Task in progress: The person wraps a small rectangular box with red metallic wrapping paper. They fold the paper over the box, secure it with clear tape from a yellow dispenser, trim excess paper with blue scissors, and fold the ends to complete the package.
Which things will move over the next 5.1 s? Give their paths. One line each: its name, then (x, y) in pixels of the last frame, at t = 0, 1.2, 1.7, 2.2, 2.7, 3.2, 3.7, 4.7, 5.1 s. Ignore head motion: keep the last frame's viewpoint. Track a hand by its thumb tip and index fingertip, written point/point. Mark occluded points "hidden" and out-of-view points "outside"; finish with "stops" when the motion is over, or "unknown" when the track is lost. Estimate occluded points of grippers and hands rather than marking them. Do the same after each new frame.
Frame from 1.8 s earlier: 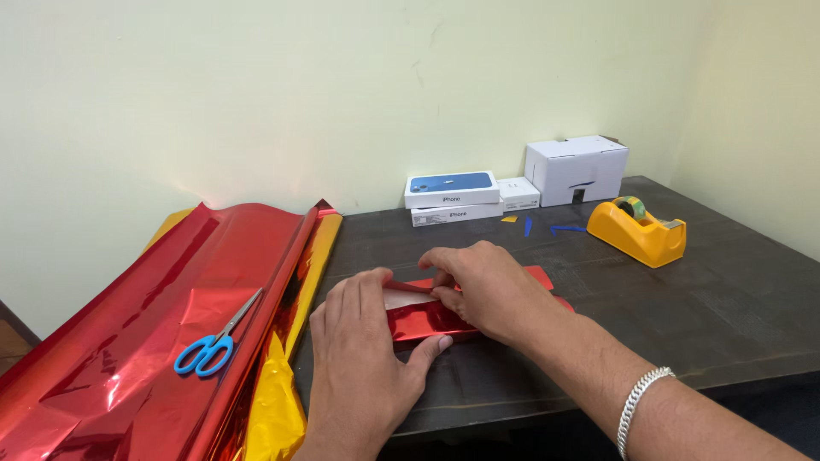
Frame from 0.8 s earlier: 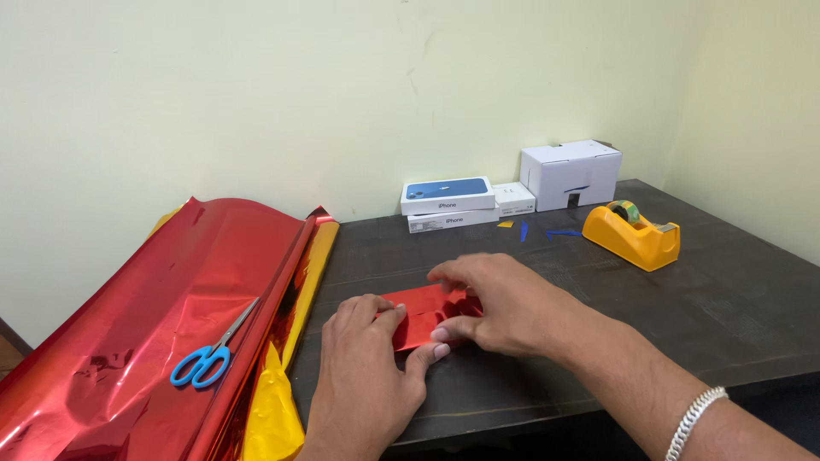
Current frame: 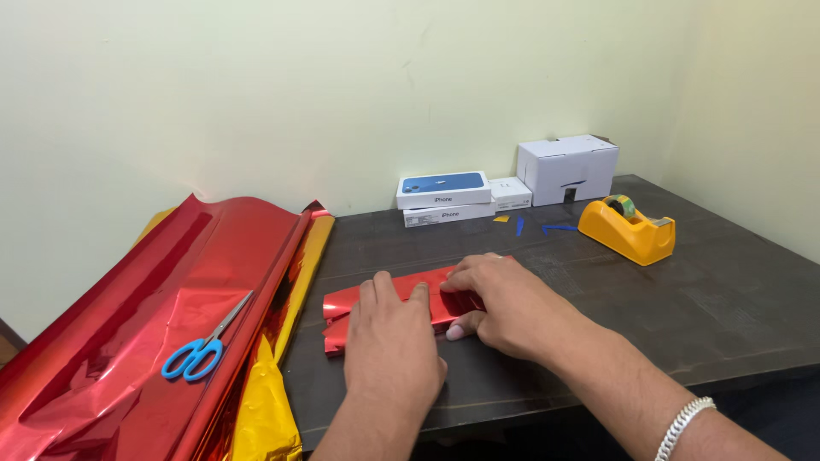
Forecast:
left hand: (424, 356)/(414, 287) (443, 351)/(439, 293) (438, 336)/(440, 285) stops
right hand: (454, 333)/(442, 285) (468, 323)/(471, 293) (646, 215)/(672, 211) (647, 229)/(664, 232) (643, 226)/(661, 234) (646, 224)/(665, 234) (654, 213)/(670, 220) (648, 213)/(667, 222) (623, 239)/(643, 223)

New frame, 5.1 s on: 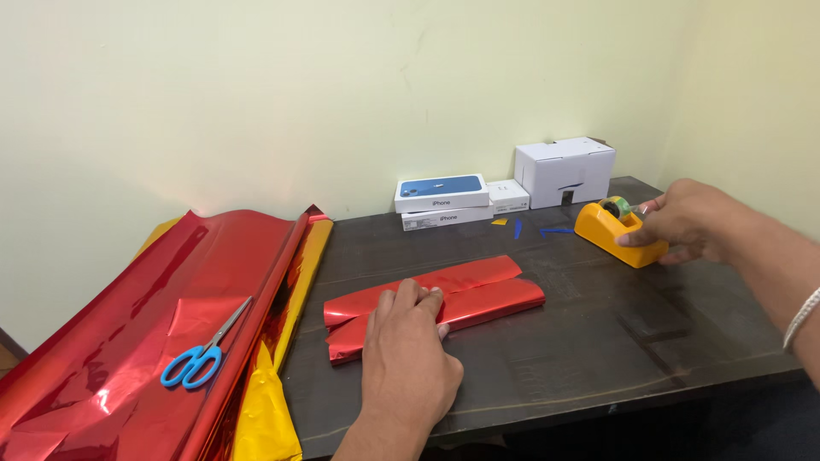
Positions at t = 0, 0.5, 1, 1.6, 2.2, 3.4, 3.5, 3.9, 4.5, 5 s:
yellow tape dispenser: (621, 234) (615, 263) (607, 259) (607, 259) (607, 259) (607, 259) (607, 259) (607, 259) (607, 259) (599, 253)
strip of clear tape: hidden hidden hidden hidden hidden (636, 230) (636, 230) (631, 240) (641, 252) (640, 251)
left hand: (434, 342)/(438, 292) (439, 345)/(439, 294) (439, 344)/(448, 297) (447, 345)/(449, 302) (447, 342)/(448, 302) (413, 318)/(441, 291) (413, 317)/(441, 291) (415, 317)/(441, 292) (414, 314)/(441, 287) (427, 327)/(430, 295)
right hand: (618, 239)/(638, 223) (611, 276)/(636, 262) (619, 248)/(638, 263) (628, 243)/(641, 247) (625, 254)/(643, 260) (664, 231)/(673, 226) (663, 232)/(672, 224) (661, 247)/(664, 240) (660, 253)/(666, 252) (659, 252)/(672, 241)

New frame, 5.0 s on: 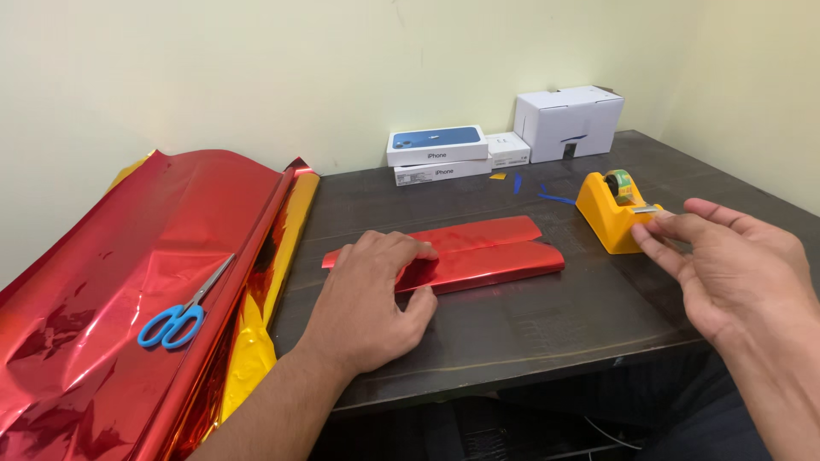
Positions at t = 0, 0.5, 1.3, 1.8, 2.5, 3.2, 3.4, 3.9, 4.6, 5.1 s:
strip of clear tape: (651, 216) (651, 214) (646, 234) (522, 230) (443, 253) (447, 254) (451, 258) (443, 261) stops
left hand: (424, 295)/(428, 261) (437, 292)/(430, 259) (439, 293)/(432, 266) (439, 294)/(433, 265) (442, 299)/(423, 262) (438, 304)/(436, 265) stops
right hand: (672, 218)/(685, 206) (676, 219)/(686, 207) (658, 238)/(685, 224) (536, 237)/(566, 216) (462, 246)/(461, 250) (463, 244)/(456, 251) (470, 248)/(466, 260) (466, 267)/(453, 262) (472, 270)/(461, 271) (474, 262)/(462, 272)

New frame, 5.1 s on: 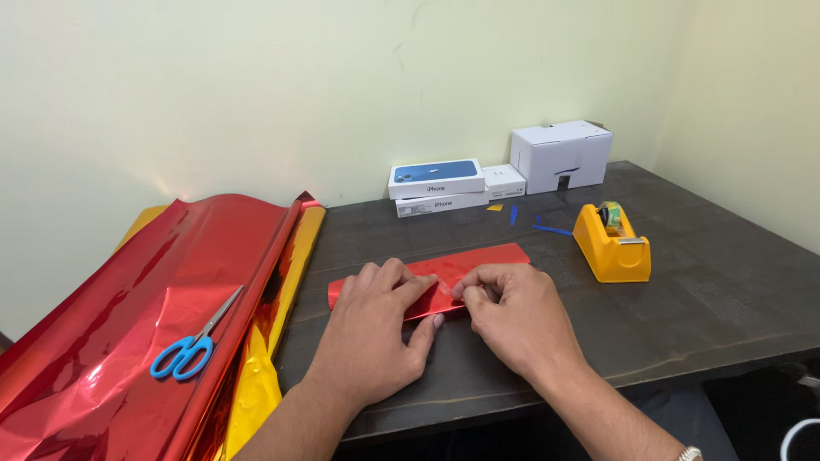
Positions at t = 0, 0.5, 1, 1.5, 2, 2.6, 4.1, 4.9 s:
yellow tape dispenser: (611, 243) (611, 243) (611, 243) (611, 243) (611, 243) (611, 243) (586, 240) (588, 240)
strip of clear tape: hidden hidden hidden hidden hidden hidden (617, 227) (626, 244)
left hand: (435, 325)/(430, 282) (431, 326)/(428, 281) (429, 328)/(429, 284) (433, 322)/(428, 288) (434, 321)/(427, 287) (432, 316)/(422, 283) (433, 316)/(422, 284) (434, 317)/(412, 258)
right hand: (472, 287)/(462, 296) (471, 285)/(459, 296) (471, 288)/(459, 299) (476, 279)/(478, 275) (611, 233)/(631, 230) (612, 223)/(630, 239) (651, 230)/(643, 239) (638, 244)/(635, 260)

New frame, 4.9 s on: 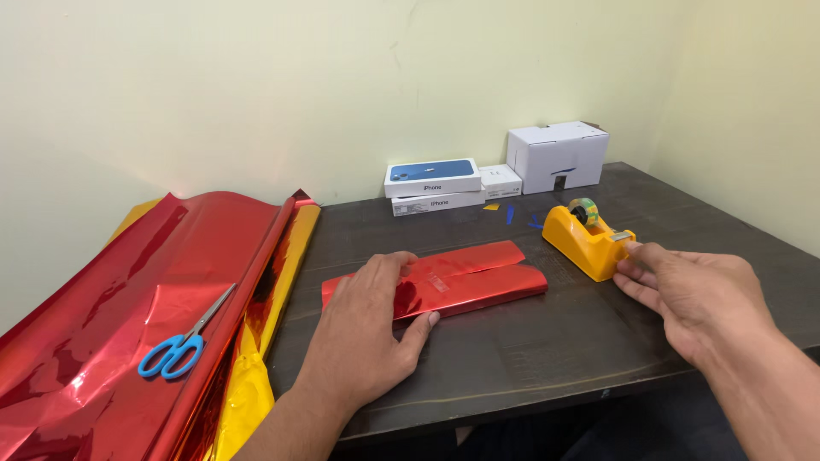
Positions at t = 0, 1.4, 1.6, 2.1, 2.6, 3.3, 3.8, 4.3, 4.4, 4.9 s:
strip of clear tape: (628, 243) (438, 227) (452, 234) (465, 234) (468, 235) (471, 233) (474, 231) (470, 223) (462, 224) (399, 275)
left hand: (432, 317)/(410, 256) (433, 317)/(404, 252) (430, 318)/(407, 252) (400, 299)/(403, 286) (390, 301)/(389, 288) (383, 304)/(387, 289) (386, 299)/(383, 296) stops
right hand: (641, 244)/(636, 260) (450, 306)/(443, 230) (466, 302)/(455, 234) (474, 301)/(469, 235) (474, 301)/(472, 236) (474, 300)/(474, 235) (475, 299)/(475, 233) (467, 303)/(474, 225) (463, 304)/(468, 225) (399, 268)/(403, 277)

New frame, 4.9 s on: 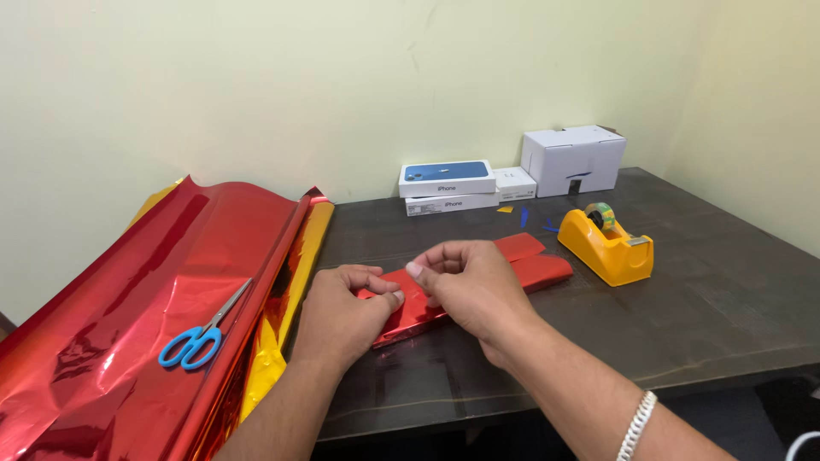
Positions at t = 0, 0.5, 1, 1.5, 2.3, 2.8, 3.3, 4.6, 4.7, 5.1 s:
strip of clear tape: (411, 275) (411, 287) (406, 290) (406, 293) (406, 292) (404, 290) (404, 293) (401, 298) (401, 298) hidden
right hand: (412, 268)/(415, 277) (417, 279)/(431, 291) (411, 283)/(431, 291) (419, 286)/(436, 286) (410, 289)/(434, 285) (409, 289)/(435, 287) (412, 291)/(435, 291) (452, 338)/(447, 305) (445, 342)/(439, 308) (425, 343)/(420, 310)

